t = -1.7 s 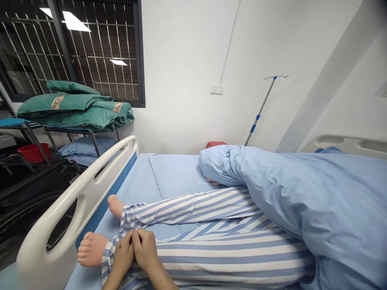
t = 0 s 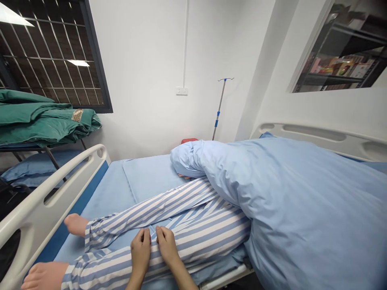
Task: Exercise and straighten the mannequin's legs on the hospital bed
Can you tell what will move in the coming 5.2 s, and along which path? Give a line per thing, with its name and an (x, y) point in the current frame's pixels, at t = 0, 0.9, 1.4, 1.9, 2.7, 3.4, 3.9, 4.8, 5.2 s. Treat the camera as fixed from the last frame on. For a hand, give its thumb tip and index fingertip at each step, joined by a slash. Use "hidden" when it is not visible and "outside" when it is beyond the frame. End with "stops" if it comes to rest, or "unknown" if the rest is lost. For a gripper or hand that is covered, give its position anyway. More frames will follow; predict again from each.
left hand: (147, 227)/(148, 240) (178, 223)/(178, 233) (128, 235)/(128, 248) (106, 253)/(109, 252) (107, 238)/(108, 250) (127, 234)/(128, 244) (142, 230)/(142, 241) (162, 223)/(162, 235) (182, 218)/(183, 228)
right hand: (158, 222)/(160, 237) (188, 215)/(190, 228) (187, 219)/(187, 229) (119, 237)/(118, 252) (111, 237)/(111, 251) (131, 229)/(131, 243) (146, 227)/(146, 241) (168, 222)/(167, 235) (187, 216)/(188, 228)

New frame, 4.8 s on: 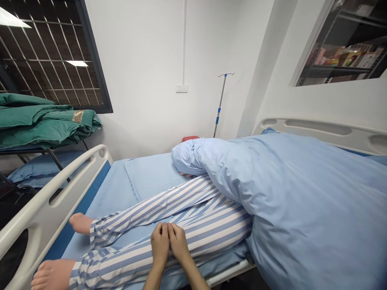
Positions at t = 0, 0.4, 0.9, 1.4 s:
mannequin leg in striped pajamas: (157, 251) (158, 252) (163, 252) (169, 251)
left hand: (164, 223)/(164, 234) (183, 218)/(185, 228) (187, 221)/(188, 232) (130, 238)/(130, 249)
right hand: (169, 221)/(169, 234) (189, 215)/(189, 227) (192, 217)/(192, 227) (191, 219)/(193, 229)

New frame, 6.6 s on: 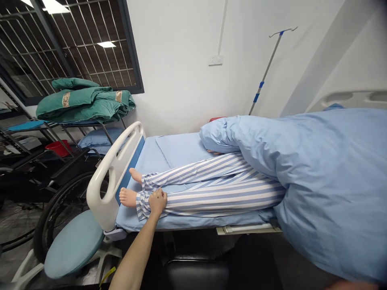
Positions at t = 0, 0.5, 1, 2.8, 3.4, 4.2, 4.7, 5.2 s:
mannequin leg in striped pajamas: (204, 200) (203, 200) (202, 198) (194, 186) (207, 187) (202, 196) (194, 195) (194, 195)

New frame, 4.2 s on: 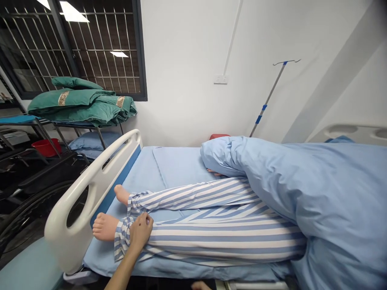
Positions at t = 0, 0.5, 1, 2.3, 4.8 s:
mannequin leg in striped pajamas: (203, 241) (191, 238) stops
mannequin leg in striped pajamas: (189, 196) (189, 196) (190, 189) (187, 193) (202, 164)
right hand: (158, 266)/(159, 253) (140, 208)/(139, 193) (141, 194)/(140, 178) (139, 205)/(140, 189) (168, 144)/(166, 132)

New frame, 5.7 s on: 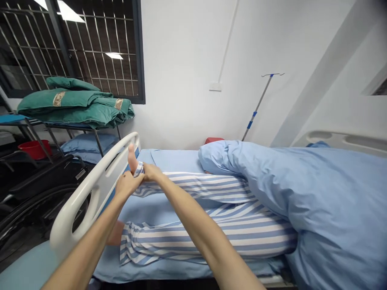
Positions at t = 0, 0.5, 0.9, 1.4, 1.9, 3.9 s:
mannequin leg in striped pajamas: (197, 240) (197, 240) (197, 240) (199, 240) (200, 242) (202, 247)
mannequin leg in striped pajamas: (192, 185) (182, 193) (183, 195) (191, 214) stops
right hand: (139, 185)/(140, 167) (136, 203)/(137, 196) (138, 206)/(138, 191) (149, 251)/(152, 228) (136, 252)/(137, 231) (126, 253)/(132, 227)

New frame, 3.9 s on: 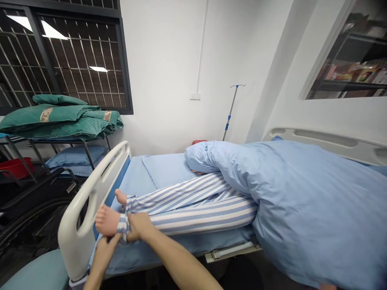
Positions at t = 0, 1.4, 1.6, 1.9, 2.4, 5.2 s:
mannequin leg in striped pajamas: (184, 220) (189, 223) (188, 219) (203, 193) (193, 164) (188, 220)
right hand: (127, 240)/(130, 220) (128, 248)/(131, 226) (128, 237)/(131, 217) (138, 181)/(141, 171) (167, 141)/(164, 136) (139, 239)/(140, 221)

